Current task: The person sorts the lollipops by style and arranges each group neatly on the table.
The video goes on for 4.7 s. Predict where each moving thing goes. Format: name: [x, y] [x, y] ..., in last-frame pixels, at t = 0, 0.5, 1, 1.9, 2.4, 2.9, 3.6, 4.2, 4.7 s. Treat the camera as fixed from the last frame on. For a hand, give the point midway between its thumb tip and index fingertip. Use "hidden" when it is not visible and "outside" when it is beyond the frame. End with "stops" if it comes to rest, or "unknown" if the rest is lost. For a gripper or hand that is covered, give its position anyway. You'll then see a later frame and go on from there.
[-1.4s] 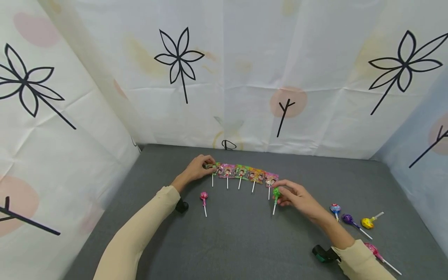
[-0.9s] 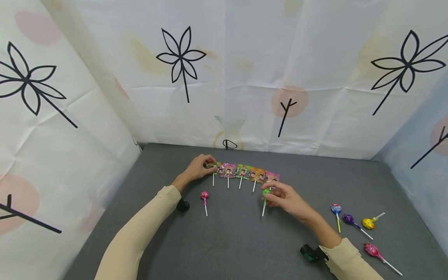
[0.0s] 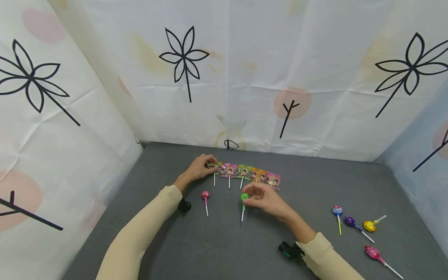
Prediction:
green round lollipop: [244, 199] [226, 197] [219, 196] stops
right hand: [243, 197] [223, 196] [216, 195] [212, 196] [218, 195] [233, 198] [280, 197] [315, 199] [337, 205]

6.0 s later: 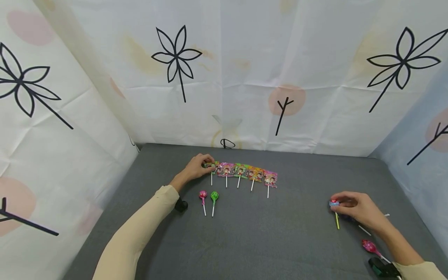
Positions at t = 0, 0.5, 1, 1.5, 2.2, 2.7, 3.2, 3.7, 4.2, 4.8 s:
blue lollipop with yellow stick: [335, 207] [330, 201] [313, 195] [294, 191] [270, 191] [250, 194] [235, 198] [224, 200] stops
right hand: [331, 205] [328, 199] [314, 193] [293, 190] [269, 190] [249, 194] [234, 197] [222, 199] [221, 198] [231, 195]

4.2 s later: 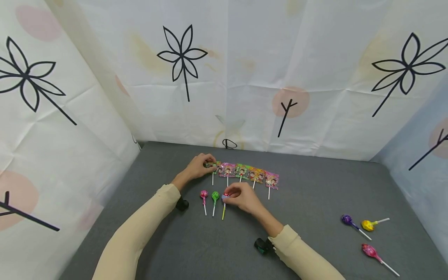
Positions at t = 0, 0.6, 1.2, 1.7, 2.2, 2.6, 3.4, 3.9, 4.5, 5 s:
purple round lollipop: [348, 221] [348, 221] [348, 221] [348, 221] [348, 221] [348, 221] [348, 219] [348, 219] [348, 217] [345, 210]
right hand: [223, 198] [233, 195] [274, 194] [313, 197] [339, 207] [342, 212] [345, 217] [348, 221] [346, 220] [344, 211]

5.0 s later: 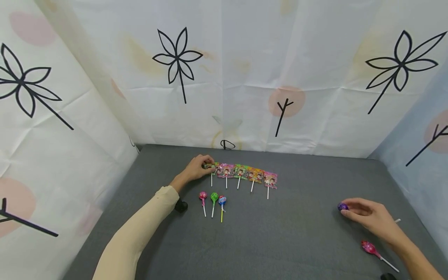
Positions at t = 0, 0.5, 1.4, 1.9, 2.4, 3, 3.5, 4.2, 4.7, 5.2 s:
purple round lollipop: [343, 208] [326, 198] [295, 195] [278, 194] [263, 198] [243, 202] [234, 205] stops
right hand: [342, 209] [325, 196] [295, 194] [277, 192] [262, 197] [243, 201] [233, 204] [230, 202] [235, 201] [258, 199]

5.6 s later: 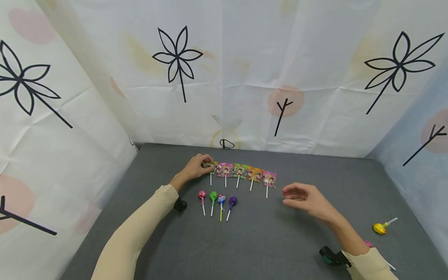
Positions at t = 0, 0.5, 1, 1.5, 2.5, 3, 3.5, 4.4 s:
large pink lollipop with white stick: [369, 245] [369, 245] [369, 245] [369, 245] [364, 240] [350, 229] [335, 221] [322, 215]
right hand: [284, 198] [319, 203] [348, 219] [358, 232] [356, 235] [344, 225] [330, 216] [319, 211]

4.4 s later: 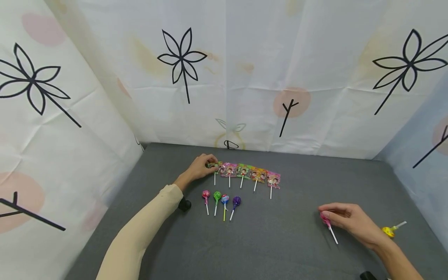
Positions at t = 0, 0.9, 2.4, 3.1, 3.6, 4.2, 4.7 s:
large pink lollipop with white stick: [326, 218] [304, 210] [248, 205] [244, 204] stops
right hand: [323, 213] [302, 209] [246, 205] [243, 204] [244, 205] [268, 198] [312, 197]

